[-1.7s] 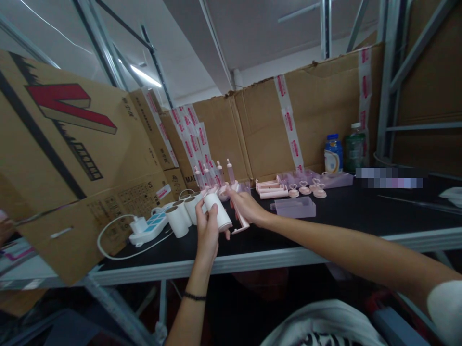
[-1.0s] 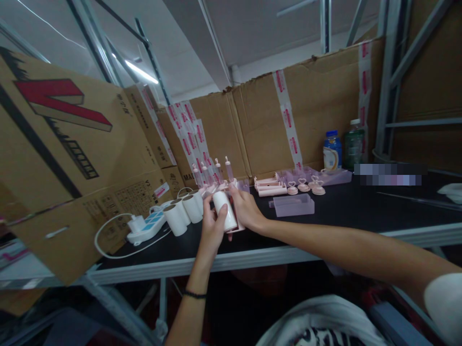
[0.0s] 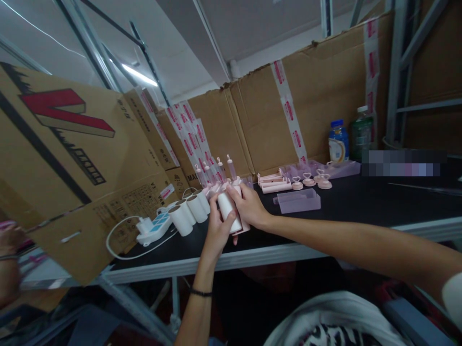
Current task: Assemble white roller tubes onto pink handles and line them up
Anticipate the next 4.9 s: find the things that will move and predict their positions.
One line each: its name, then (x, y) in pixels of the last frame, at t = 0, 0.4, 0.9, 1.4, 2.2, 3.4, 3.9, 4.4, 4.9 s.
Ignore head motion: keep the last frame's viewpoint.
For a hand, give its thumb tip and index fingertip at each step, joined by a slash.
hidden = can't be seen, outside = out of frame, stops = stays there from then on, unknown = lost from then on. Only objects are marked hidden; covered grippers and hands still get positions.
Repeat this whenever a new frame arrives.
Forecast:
white roller tube: (229, 212) (231, 213) (229, 210) (231, 211) (204, 213) (208, 217) (205, 213) (204, 213) (202, 214)
pink roller frame: (241, 217) (243, 218) (242, 215) (242, 217) (210, 208) (215, 210) stops
left hand: (238, 209)/(223, 194) (239, 212)/(226, 193) (238, 209)/(218, 187) (240, 212)/(221, 189) (205, 204)/(215, 201) (211, 201)/(219, 202) (212, 201)/(217, 204) (211, 202)/(209, 198) (212, 203)/(201, 197)
right hand: (228, 187)/(230, 194) (228, 188)/(232, 196) (230, 186)/(230, 191) (231, 188)/(230, 191) (238, 163)/(237, 167) (266, 182)/(268, 177) (235, 183)/(236, 178) (231, 189)/(233, 184) (230, 190)/(233, 184)

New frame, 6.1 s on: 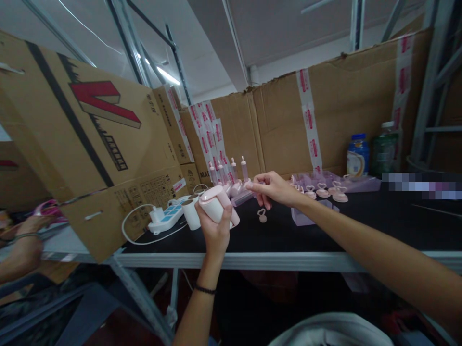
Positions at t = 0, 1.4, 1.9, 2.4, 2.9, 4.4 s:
white roller tube: (213, 209) (221, 207) (232, 217) (236, 228) hidden (195, 223)
pink roller frame: (227, 204) (233, 206) (240, 214) (241, 226) (222, 228) (202, 212)
translucent purple handle: (241, 195) (240, 191) (243, 195) (225, 200) (206, 196) (233, 203)
pink cap with loop: (263, 216) (263, 216) (263, 216) (263, 216) (253, 207) (243, 199)
left hand: (229, 204)/(212, 200) (233, 199)/(223, 193) (234, 201)/(218, 187) (238, 201)/(235, 200) (218, 197)/(216, 197) (240, 208)/(237, 199)
right hand: (246, 189)/(257, 195) (242, 188)/(250, 201) (243, 191)/(245, 185) (243, 191)/(240, 185) (250, 207)/(256, 207) (238, 201)/(241, 201)

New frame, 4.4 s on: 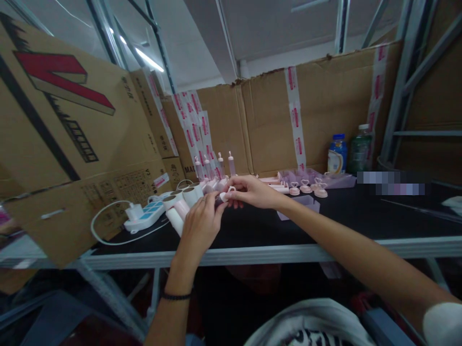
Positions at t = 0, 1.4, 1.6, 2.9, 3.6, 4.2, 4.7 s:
white roller tube: (175, 221) (167, 230) (169, 231) (170, 235) (168, 231) (168, 225) (168, 223)
pink cap with loop: (227, 195) (225, 205) (225, 206) (224, 211) (223, 204) (221, 197) (222, 195)
left hand: (224, 204)/(222, 196) (223, 211)/(220, 211) (224, 212)/(222, 212) (226, 215)/(224, 213) (222, 210)/(220, 206) (222, 204)/(218, 204) (223, 202)/(219, 199)
right hand: (222, 197)/(225, 197) (221, 204)/(233, 212) (221, 204)/(235, 214) (221, 209)/(238, 216) (219, 197)/(237, 209) (219, 190)/(235, 204) (221, 189)/(234, 201)

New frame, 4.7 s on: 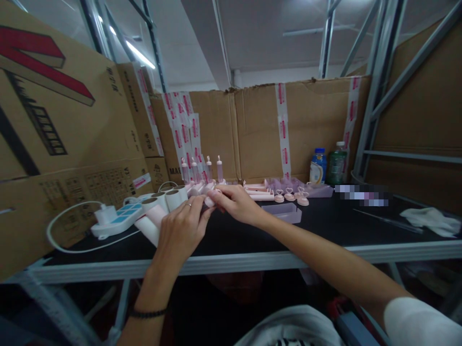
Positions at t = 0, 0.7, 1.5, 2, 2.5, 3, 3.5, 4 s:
white roller tube: (147, 230) (208, 218) (270, 190) (280, 200) (281, 207) (281, 209) (281, 210) (280, 217)
pink roller frame: (157, 214) (213, 209) (270, 181) (279, 192) (280, 199) (280, 200) (279, 201) (279, 208)
translucent purple handle: hidden (217, 188) (272, 160) (278, 171) (279, 178) (279, 180) (279, 182) (279, 190)
pink cap with loop: (210, 201) (231, 170) (273, 138) (278, 152) (278, 160) (278, 161) (279, 164) (279, 172)
translucent purple roller cover: (286, 213) (286, 213) (286, 213) (286, 213) (286, 213) (286, 213) (286, 213) (276, 224)
left hand: (210, 208)/(206, 204) (202, 206)/(207, 189) (216, 220)/(215, 224) stops
right hand: (208, 194)/(221, 208) (229, 158)/(238, 174) (266, 133)/(279, 141) (272, 151)/(285, 153) (272, 156)/(285, 162) (272, 157)/(286, 163) (273, 160)/(286, 166) (273, 168)/(285, 172)

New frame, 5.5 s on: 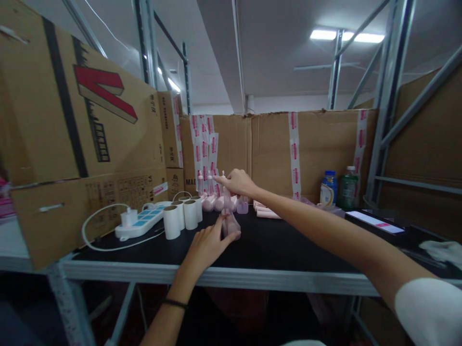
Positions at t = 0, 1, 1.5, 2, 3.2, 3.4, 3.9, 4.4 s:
pink roller frame: (230, 225) (231, 225) (231, 226) (232, 227) (243, 217) (243, 216) (242, 213) (241, 210)
translucent purple handle: (227, 202) (230, 203) (230, 203) (231, 204) (243, 199) (244, 198) (242, 196) (242, 194)
pink cap with loop: (224, 182) (230, 187) (231, 187) (231, 187) (243, 183) stops
translucent purple roller cover: (232, 233) (232, 234) (233, 235) (233, 235) (243, 224) (244, 223) (243, 219) (241, 215)
right hand: (218, 175)/(229, 190) (242, 206)/(245, 206) (247, 206)/(247, 206) (237, 194)/(233, 195) (240, 191)/(244, 191) (241, 191)/(244, 190) (240, 189)/(244, 189) (240, 187)/(243, 187)

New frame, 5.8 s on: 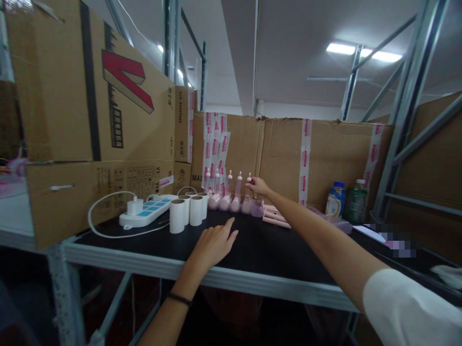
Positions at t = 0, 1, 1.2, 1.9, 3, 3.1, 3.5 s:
pink cap with loop: hidden hidden hidden (318, 221) (332, 230) stops
right hand: (247, 184)/(248, 185) (269, 199)/(267, 201) (287, 200)/(284, 199) (323, 221)/(323, 219) (334, 228)/(336, 226) (334, 229)/(335, 226) (326, 223)/(327, 220)

